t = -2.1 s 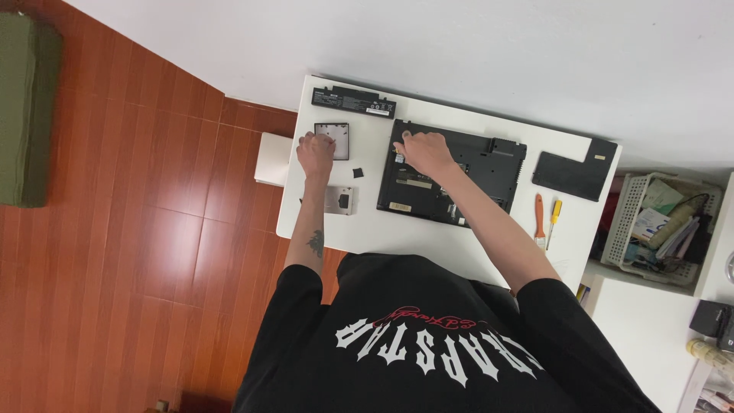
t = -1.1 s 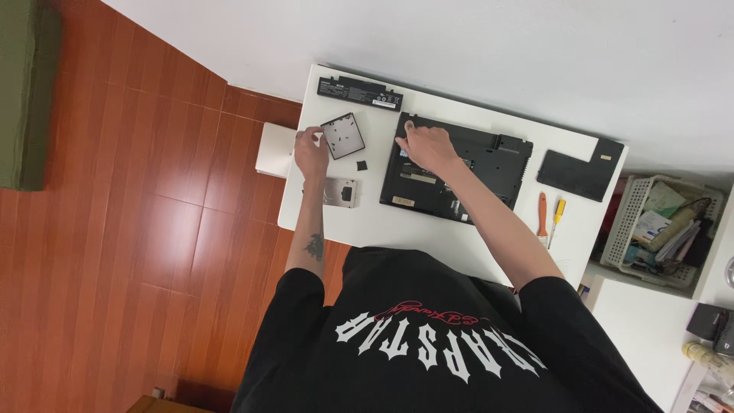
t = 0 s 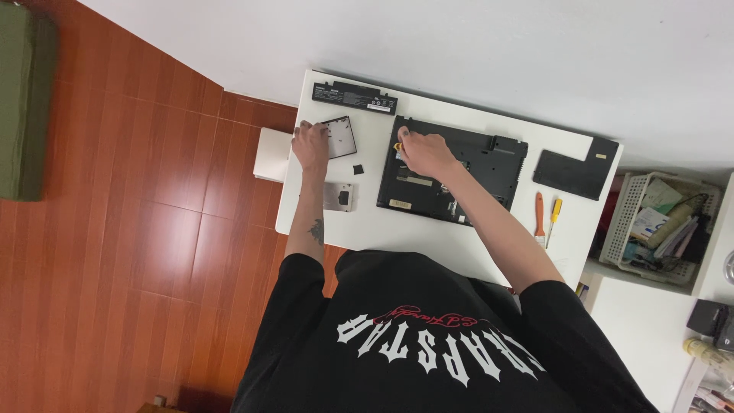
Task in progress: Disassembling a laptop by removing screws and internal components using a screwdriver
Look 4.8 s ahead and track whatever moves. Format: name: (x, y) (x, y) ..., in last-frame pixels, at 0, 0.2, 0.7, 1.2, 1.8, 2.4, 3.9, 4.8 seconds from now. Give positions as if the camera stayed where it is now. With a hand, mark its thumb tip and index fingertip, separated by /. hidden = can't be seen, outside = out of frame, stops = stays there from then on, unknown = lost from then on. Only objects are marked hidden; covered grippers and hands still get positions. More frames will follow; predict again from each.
red and yellow screwdriver: (399, 146) (404, 149) (416, 157) (429, 164) (426, 162) (402, 143) (415, 225) (389, 210)
left hand: (324, 134)/(323, 130) (325, 132)/(323, 129) (320, 132)/(318, 132) (340, 161)/(335, 158) (397, 221)/(392, 213) (380, 214)/(374, 209) (386, 220)/(384, 209) (382, 221)/(375, 213)
right hand: (401, 150)/(405, 136) (395, 147)/(403, 137) (398, 142)/(409, 140) (438, 162)/(437, 164) (421, 165)/(425, 160) (402, 144)/(402, 142) (413, 229)/(416, 221) (392, 214)/(394, 212)

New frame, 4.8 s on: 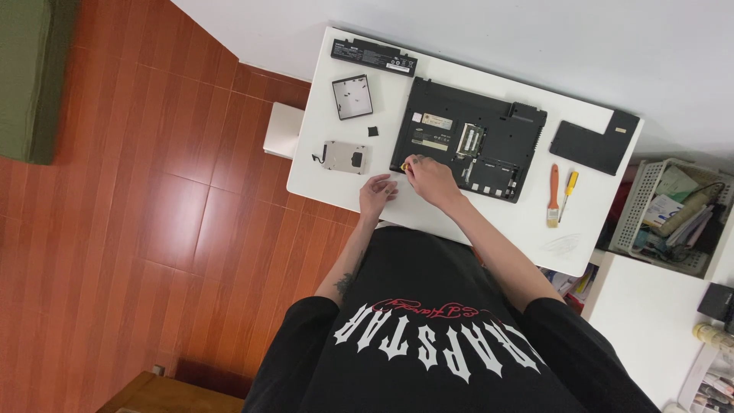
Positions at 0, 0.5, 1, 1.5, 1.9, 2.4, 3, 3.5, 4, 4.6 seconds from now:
right hand: (408, 170)/(410, 168) (399, 156)/(409, 146) (401, 161)/(412, 154) (400, 172)/(403, 170) (402, 173)/(405, 176) (403, 164)/(408, 154) (409, 166)/(408, 154) (405, 170)/(412, 163) (398, 167)/(401, 168) (396, 174)/(399, 165)

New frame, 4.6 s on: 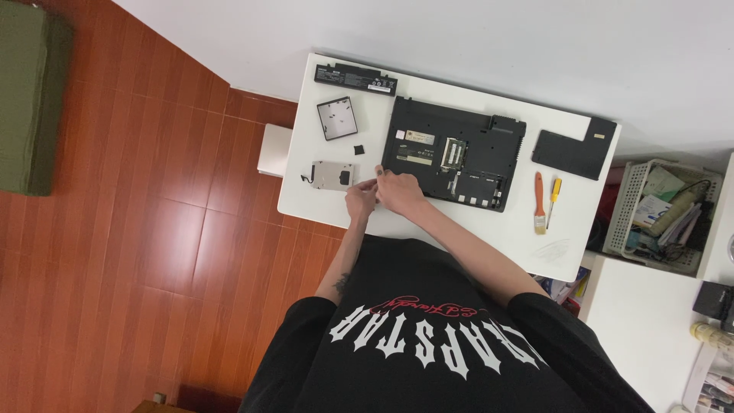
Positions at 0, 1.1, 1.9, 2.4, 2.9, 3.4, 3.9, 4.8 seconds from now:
red and yellow screwdriver: hidden (394, 180) (449, 219) (466, 229) (469, 229) (469, 230) (469, 230) (461, 213)
left hand: (376, 187)/(373, 183) (379, 183)/(373, 181) (372, 182)/(371, 178) (322, 117)/(320, 112) (331, 103)/(326, 102) (328, 103)/(327, 101) (346, 115)/(346, 108) (420, 195)/(422, 186)
right hand: (380, 189)/(384, 181) (394, 186)/(401, 174) (453, 221)/(450, 223) (469, 233)/(468, 235) (473, 233)/(471, 236) (473, 233)/(471, 236) (474, 233)/(472, 235) (461, 219)/(462, 210)

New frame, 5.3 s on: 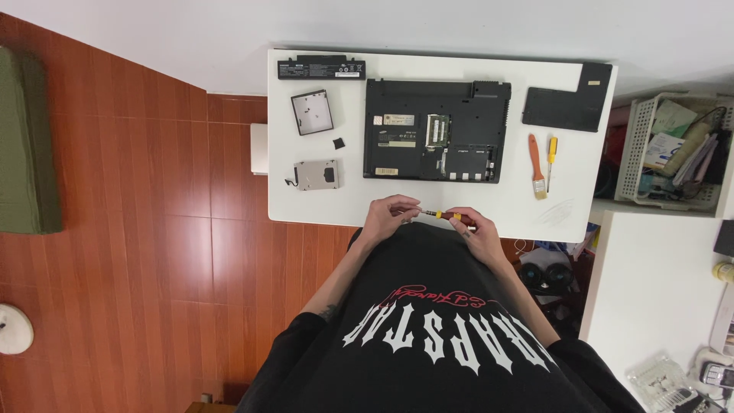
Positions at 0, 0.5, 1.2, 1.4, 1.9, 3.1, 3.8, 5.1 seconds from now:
red and yellow screwdriver: (447, 216) (447, 217) (448, 210) (447, 195) (433, 180) hidden hidden hidden
left hand: (419, 214)/(420, 201) (419, 218)/(423, 210) (419, 210)/(419, 200) (418, 193)/(418, 184) (409, 184)/(410, 169) (416, 180)/(411, 176) (381, 204)/(378, 197) (406, 193)/(399, 180)
right hand: (451, 219)/(447, 210) (451, 218)/(448, 214) (453, 213)/(452, 204) (448, 199)/(451, 189) (431, 186)/(432, 178) (415, 178)/(428, 175) (410, 176)/(426, 175) (413, 175)/(421, 173)

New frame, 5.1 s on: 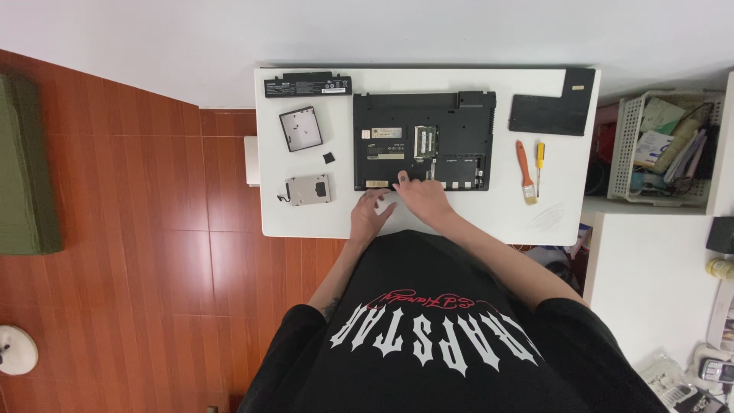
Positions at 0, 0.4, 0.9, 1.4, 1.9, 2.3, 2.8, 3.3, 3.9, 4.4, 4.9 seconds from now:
left hand: (395, 205)/(387, 192) (407, 193)/(404, 184) (405, 200)/(401, 189) (347, 185)/(345, 177) (289, 147)/(279, 144) (288, 146)/(286, 141) (288, 141)/(291, 142) (289, 136)/(287, 136) (295, 141)/(293, 142) (277, 136)/(277, 129) (289, 138)/(288, 137)

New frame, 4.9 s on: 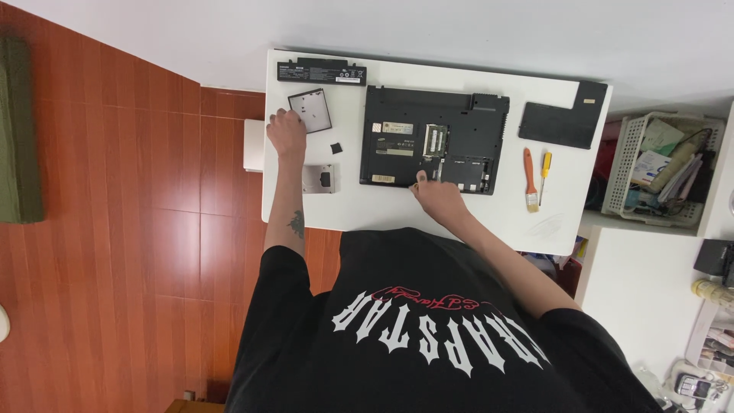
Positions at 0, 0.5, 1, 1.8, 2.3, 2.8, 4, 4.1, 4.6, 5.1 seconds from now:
red and yellow screwdriver: (415, 186) (418, 188) (432, 190) (426, 219) (428, 221) (431, 220) (446, 203) (448, 201) stops
left hand: (296, 124)/(295, 123) (311, 125)/(311, 126) (357, 182)/(356, 175) (395, 220)/(393, 211) (400, 225)/(397, 216) (405, 220)/(402, 210) (414, 199)/(411, 188) (417, 197)/(414, 186) stops
right hand: (418, 191)/(425, 181) (418, 197)/(425, 182) (429, 197)/(434, 190) (426, 223)/(427, 216) (430, 225)/(428, 217) (435, 220)/(431, 217) (443, 208)/(444, 197) (446, 206)/(446, 196) stops

